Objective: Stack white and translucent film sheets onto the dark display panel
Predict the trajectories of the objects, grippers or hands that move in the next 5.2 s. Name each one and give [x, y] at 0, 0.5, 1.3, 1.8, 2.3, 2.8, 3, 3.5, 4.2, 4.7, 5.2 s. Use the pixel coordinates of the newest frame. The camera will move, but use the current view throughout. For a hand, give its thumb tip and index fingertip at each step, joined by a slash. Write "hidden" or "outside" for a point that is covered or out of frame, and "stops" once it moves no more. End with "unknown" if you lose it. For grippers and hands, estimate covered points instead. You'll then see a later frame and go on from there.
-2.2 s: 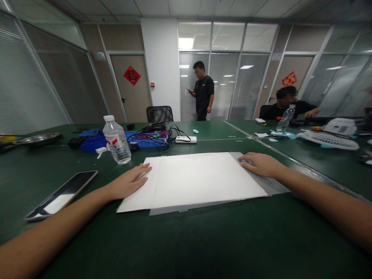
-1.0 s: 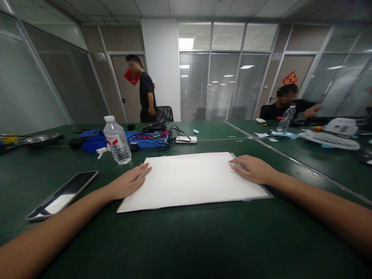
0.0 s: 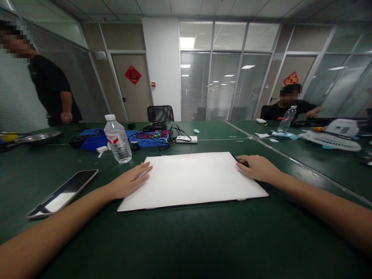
dark display panel: hidden [197, 198] [199, 172] [196, 156] [193, 162] [203, 193] [205, 182] [254, 146] [283, 147] [277, 147] [253, 157]
white sheet: [191, 180] [191, 174] [195, 161] [195, 153] [195, 158] [204, 174] [208, 168] [254, 142] hidden hidden [305, 162]
translucent film sheet: [192, 180] [191, 174] [195, 161] [195, 153] [195, 158] [204, 174] [208, 168] hidden hidden hidden [306, 161]
left hand: [149, 176]/[152, 168] [149, 176]/[151, 166] [140, 165]/[148, 163] [139, 163]/[143, 165] [140, 168]/[146, 167] [150, 183]/[161, 173] [151, 181]/[160, 167] [151, 178]/[158, 170] [146, 169]/[146, 169] stops
right hand: [237, 165]/[235, 160] [244, 155]/[240, 147] [244, 153]/[245, 151] [245, 149]/[244, 147] [246, 159]/[244, 153] [229, 191]/[218, 186] [232, 179]/[220, 175] [254, 150]/[245, 143] [281, 140]/[280, 138] [281, 138]/[280, 138] [247, 154]/[245, 151]

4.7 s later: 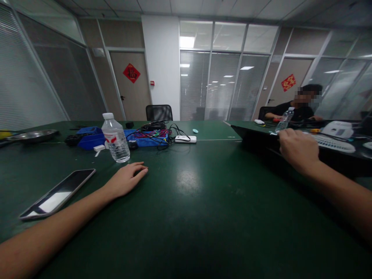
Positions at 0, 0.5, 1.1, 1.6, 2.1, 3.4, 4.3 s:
dark display panel: [279, 147] [257, 157] [212, 186] [209, 185] [195, 179] [150, 192] [150, 192]
translucent film sheet: hidden [310, 162] [310, 162] [307, 164] [303, 164] [210, 182] [197, 181]
left hand: [148, 170]/[147, 170] [148, 169]/[147, 169] [155, 179]/[159, 167] [153, 184]/[163, 176] [144, 183]/[153, 176] [155, 183]/[161, 171] [153, 181]/[155, 171]
right hand: [283, 139]/[282, 139] [250, 154]/[248, 152] [236, 167]/[231, 162] [269, 157]/[269, 155] [266, 151]/[267, 151] [233, 171]/[232, 172] [261, 159]/[262, 154]

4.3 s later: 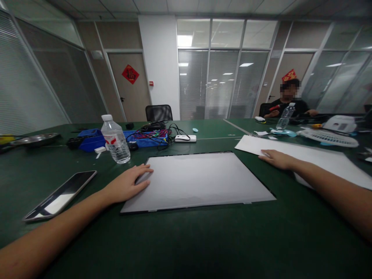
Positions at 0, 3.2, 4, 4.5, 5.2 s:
translucent film sheet: [302, 160] [193, 177] stops
translucent film sheet: hidden hidden [263, 143] [254, 149] [232, 168]
left hand: [150, 182]/[153, 171] [131, 181]/[134, 176] [131, 180]/[140, 170] [133, 179]/[141, 171] [136, 176]/[143, 167]
right hand: [260, 156]/[260, 152] [228, 203]/[208, 184] [252, 152]/[249, 145] unknown

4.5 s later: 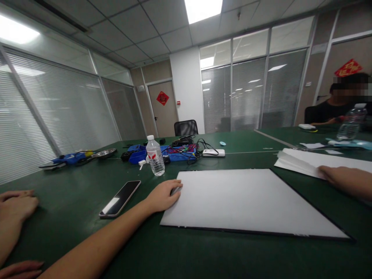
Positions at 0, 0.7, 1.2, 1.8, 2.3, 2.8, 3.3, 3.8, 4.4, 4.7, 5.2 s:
white sheet: [328, 167] [328, 167] [328, 167] [328, 167] [328, 167] [322, 176] [318, 182] [277, 195] [249, 196] [243, 195] [235, 197]
translucent film sheet: [306, 173] [280, 195] [266, 195] [239, 200] [242, 198] [236, 198] [236, 198] [236, 198] [236, 198] [236, 198] hidden
left hand: [179, 194]/[183, 186] [181, 191]/[184, 183] [181, 191]/[184, 183] [184, 192]/[185, 184] [189, 191]/[190, 183] stops

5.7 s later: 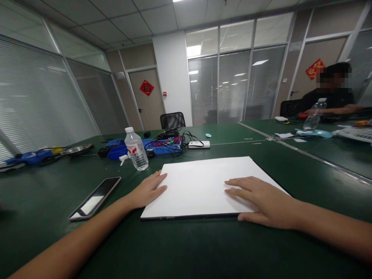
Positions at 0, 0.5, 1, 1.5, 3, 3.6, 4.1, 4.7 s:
dark display panel: hidden hidden hidden hidden [251, 158] [207, 193] [204, 191] [202, 189]
white sheet: [209, 188] [213, 183] [214, 174] [216, 168] [313, 166] [313, 166] [318, 162] [311, 159]
left hand: [166, 186]/[166, 174] [160, 180]/[165, 173] [161, 184]/[166, 173] [166, 183]/[168, 171] [161, 182]/[162, 173] [164, 186]/[166, 176] [159, 182]/[161, 175] [161, 182]/[160, 174]
right hand: [242, 218]/[226, 194] [249, 216]/[234, 209] [257, 195]/[240, 192] [256, 173]/[248, 169] [269, 171]/[268, 173] [240, 212]/[234, 203] [290, 159]/[295, 156] [279, 157]/[274, 152]

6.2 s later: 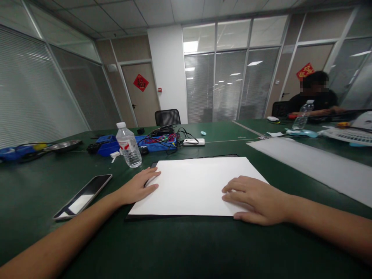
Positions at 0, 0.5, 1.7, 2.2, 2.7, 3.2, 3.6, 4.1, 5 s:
translucent film sheet: [317, 167] [317, 167] hidden [236, 173] [212, 178] [209, 184] [199, 184] [194, 185] [193, 186]

